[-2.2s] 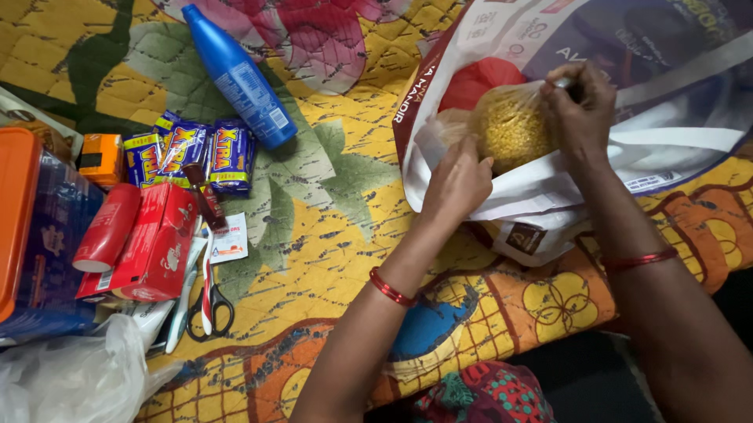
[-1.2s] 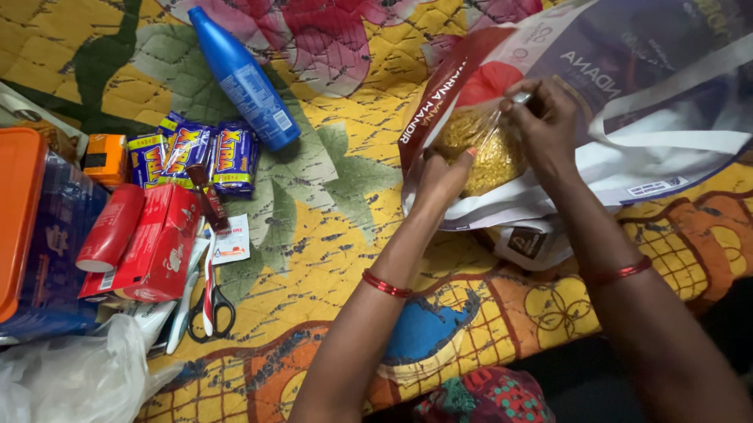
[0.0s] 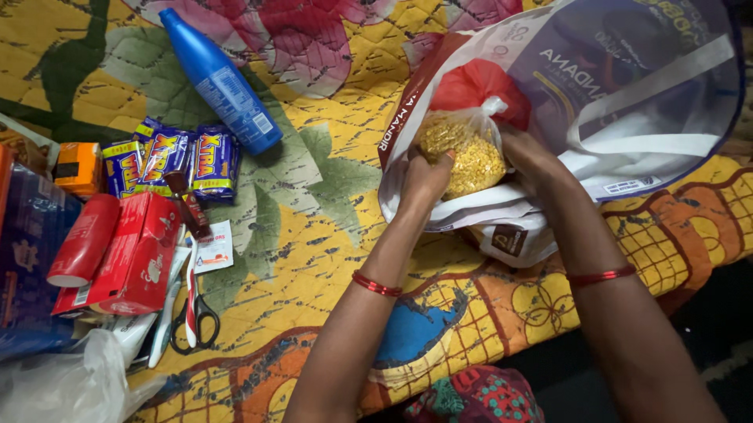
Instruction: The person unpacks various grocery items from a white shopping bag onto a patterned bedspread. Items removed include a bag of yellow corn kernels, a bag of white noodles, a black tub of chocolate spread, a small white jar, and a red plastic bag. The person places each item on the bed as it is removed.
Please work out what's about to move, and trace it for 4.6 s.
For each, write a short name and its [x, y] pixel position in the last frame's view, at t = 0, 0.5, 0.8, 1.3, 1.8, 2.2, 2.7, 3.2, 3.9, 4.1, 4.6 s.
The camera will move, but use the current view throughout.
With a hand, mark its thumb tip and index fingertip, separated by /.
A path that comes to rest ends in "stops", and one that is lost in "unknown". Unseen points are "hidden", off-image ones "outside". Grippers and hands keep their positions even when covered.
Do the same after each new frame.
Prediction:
clear bag of yellow kernels: [465, 152] [473, 148] [481, 138] [490, 136] [476, 139] [458, 142] [418, 147] [350, 165] [277, 212] [258, 235] [228, 279]
left hand: [452, 153]/[430, 155] [459, 148]/[427, 133] [467, 141]/[430, 125] [472, 145]/[428, 128] [456, 147]/[411, 128] [437, 149]/[399, 122] [396, 150]/[373, 115] [324, 174]/[298, 141] [255, 217]/[260, 194] [235, 239]/[240, 211] [204, 282]/[214, 266]
right hand: [479, 128]/[465, 130] [500, 130]/[494, 125] [525, 119]/[511, 111] [539, 118]/[520, 105] [525, 117]/[505, 104] [505, 118]/[486, 105] [467, 118]/[447, 104] [392, 140]/[381, 127] [305, 196]/[305, 179] [286, 216]/[288, 198] [253, 264]/[261, 244]

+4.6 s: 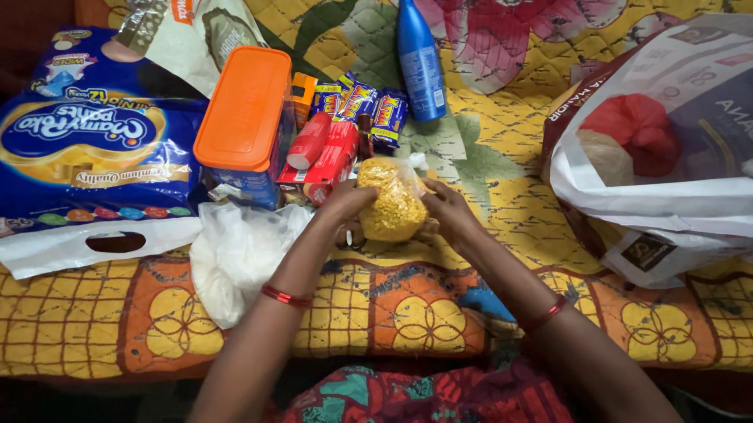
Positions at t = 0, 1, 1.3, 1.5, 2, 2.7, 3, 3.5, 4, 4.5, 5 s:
clear bag of yellow kernels: [392, 199] [385, 205] [383, 207] [381, 208] [378, 210] [370, 208] stops
left hand: [378, 193]/[380, 187] [369, 192]/[352, 184] [370, 186]/[350, 181] [383, 175]/[355, 169] [389, 173]/[375, 161] [345, 171]/[349, 168] [360, 172]/[356, 162] [372, 172]/[369, 163] [426, 160]/[417, 147] [517, 159]/[509, 148] [621, 149]/[617, 138]
right hand: [421, 192]/[420, 183] [419, 205]/[418, 189] [420, 209]/[414, 189] [418, 210]/[413, 189] [414, 212]/[408, 191] [404, 224]/[398, 196] [405, 224]/[400, 196] [404, 226]/[398, 200] [430, 209]/[426, 189] [514, 184]/[510, 167] [615, 163]/[608, 149]

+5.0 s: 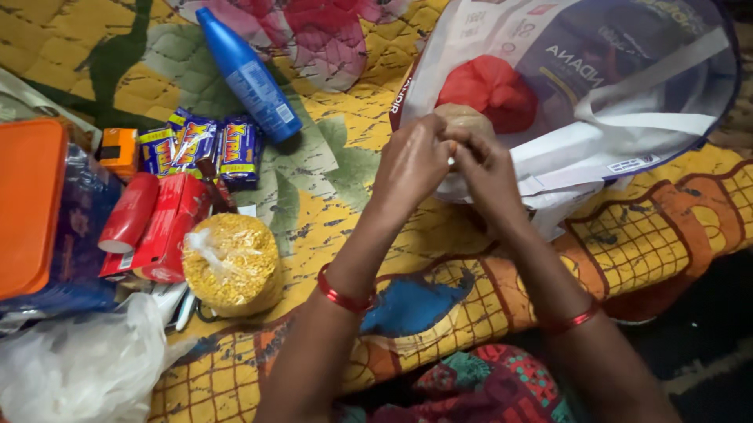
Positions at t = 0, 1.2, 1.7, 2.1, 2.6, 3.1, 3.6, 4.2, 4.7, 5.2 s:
clear bag of cream-white noodles: [466, 123] [462, 125] [466, 127] [470, 129] [472, 130] [482, 130] [494, 124] [502, 96] [507, 96] [510, 103]
left hand: [450, 143]/[445, 131] [479, 144]/[475, 133] [468, 162]/[468, 163] [467, 164]/[470, 160] [469, 167]/[470, 162] [472, 162]/[470, 160] [476, 138]/[465, 138] [470, 113]/[463, 122] [456, 103]/[448, 95] [452, 93]/[449, 93]
right hand: [457, 152]/[447, 139] [480, 138]/[491, 122] [473, 153]/[484, 147] [482, 152]/[489, 149] [492, 138]/[496, 143] [516, 121]/[511, 122] [530, 114]/[529, 108] [550, 90]/[551, 86] [564, 89]/[562, 85] [569, 97]/[566, 88]

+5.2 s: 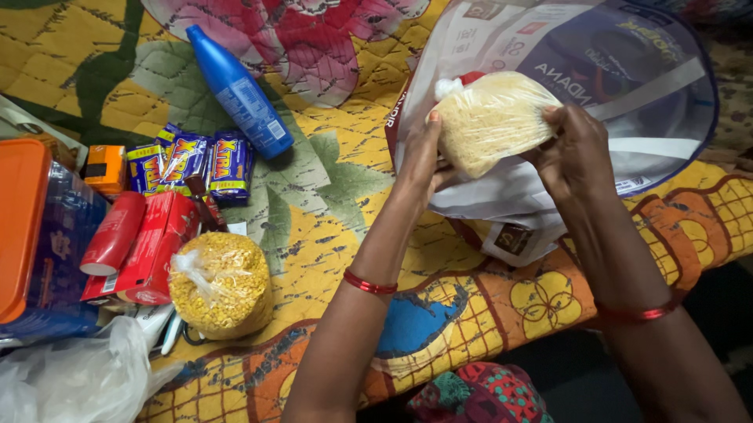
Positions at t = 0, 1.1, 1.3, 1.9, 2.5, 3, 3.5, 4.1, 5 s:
clear bag of cream-white noodles: [493, 121] [490, 150] [487, 152] [470, 161] [402, 178] [319, 202] [271, 207] [251, 210] [249, 213]
left hand: [435, 111]/[433, 110] [447, 132]/[438, 116] [444, 137]/[434, 114] [431, 140]/[431, 125] [377, 149]/[373, 136] [319, 162]/[321, 148] [276, 178]/[276, 159] [259, 187]/[253, 166] [245, 197]/[238, 183]
right hand: [550, 116]/[547, 107] [543, 137]/[539, 135] [538, 140]/[532, 137] [523, 146]/[524, 146] [470, 149]/[473, 151] [407, 163]/[407, 163] [354, 174]/[350, 172] [318, 189]/[317, 188] [302, 207]/[302, 198]

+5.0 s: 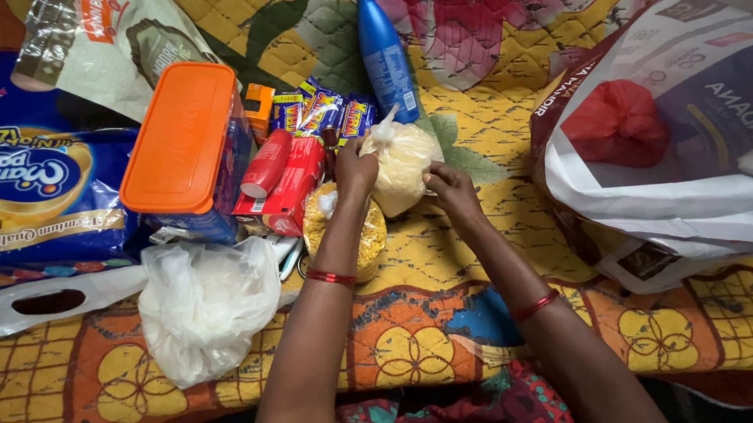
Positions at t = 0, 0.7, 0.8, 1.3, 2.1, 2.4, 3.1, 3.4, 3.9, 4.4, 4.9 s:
left hand: [373, 154]/[366, 140] [386, 147]/[366, 127] [384, 148]/[373, 133] [365, 138]/[364, 134] [373, 132]/[374, 129] [364, 124]/[367, 121] [375, 120]/[374, 120] [395, 112]/[395, 108] [495, 100]/[496, 90] [587, 111]/[591, 104] [654, 129]/[663, 122]
right hand: [427, 176]/[424, 167] [419, 192]/[414, 181] [417, 194]/[419, 173] [408, 188]/[408, 167] [407, 199]/[417, 175] [403, 192]/[410, 167] [412, 201]/[419, 174] [426, 204]/[435, 180] [472, 194]/[476, 161] [547, 189]/[551, 166] [619, 182]/[611, 166]

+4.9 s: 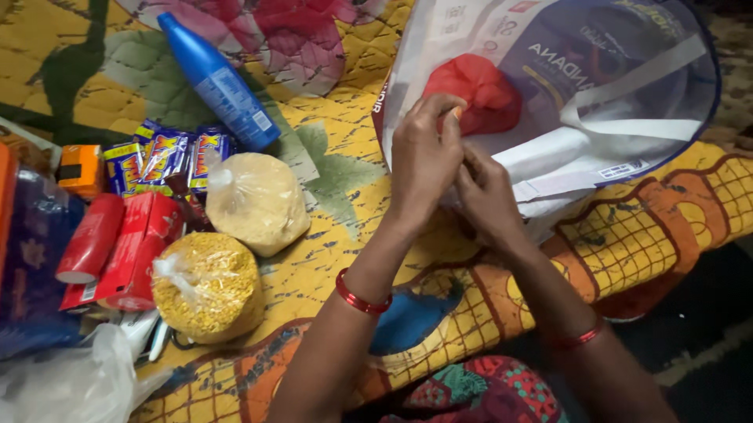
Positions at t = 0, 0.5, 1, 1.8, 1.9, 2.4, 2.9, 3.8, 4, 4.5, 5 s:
black chocolate tub: hidden hidden [482, 172] [482, 172] [480, 177] [483, 176] [477, 152] [507, 91] [516, 73] [498, 67] [470, 68]
left hand: [452, 112]/[458, 102] [469, 122]/[471, 117] [466, 159]/[460, 156] [454, 190]/[460, 186] [452, 190]/[457, 188] [456, 194]/[461, 193] [462, 193]/[468, 193] [475, 156]/[467, 132] [476, 148]/[465, 122] [452, 126]/[421, 91] [429, 108]/[410, 104]
right hand: [453, 163]/[445, 149] [482, 143]/[476, 128] [483, 177]/[481, 172] [504, 166]/[501, 164] [486, 171]/[483, 169] [492, 170]/[498, 172] [502, 132]/[508, 135] [558, 63]/[558, 68] [572, 41]/[566, 45] [563, 28]/[558, 24] [544, 11]/[535, 7]

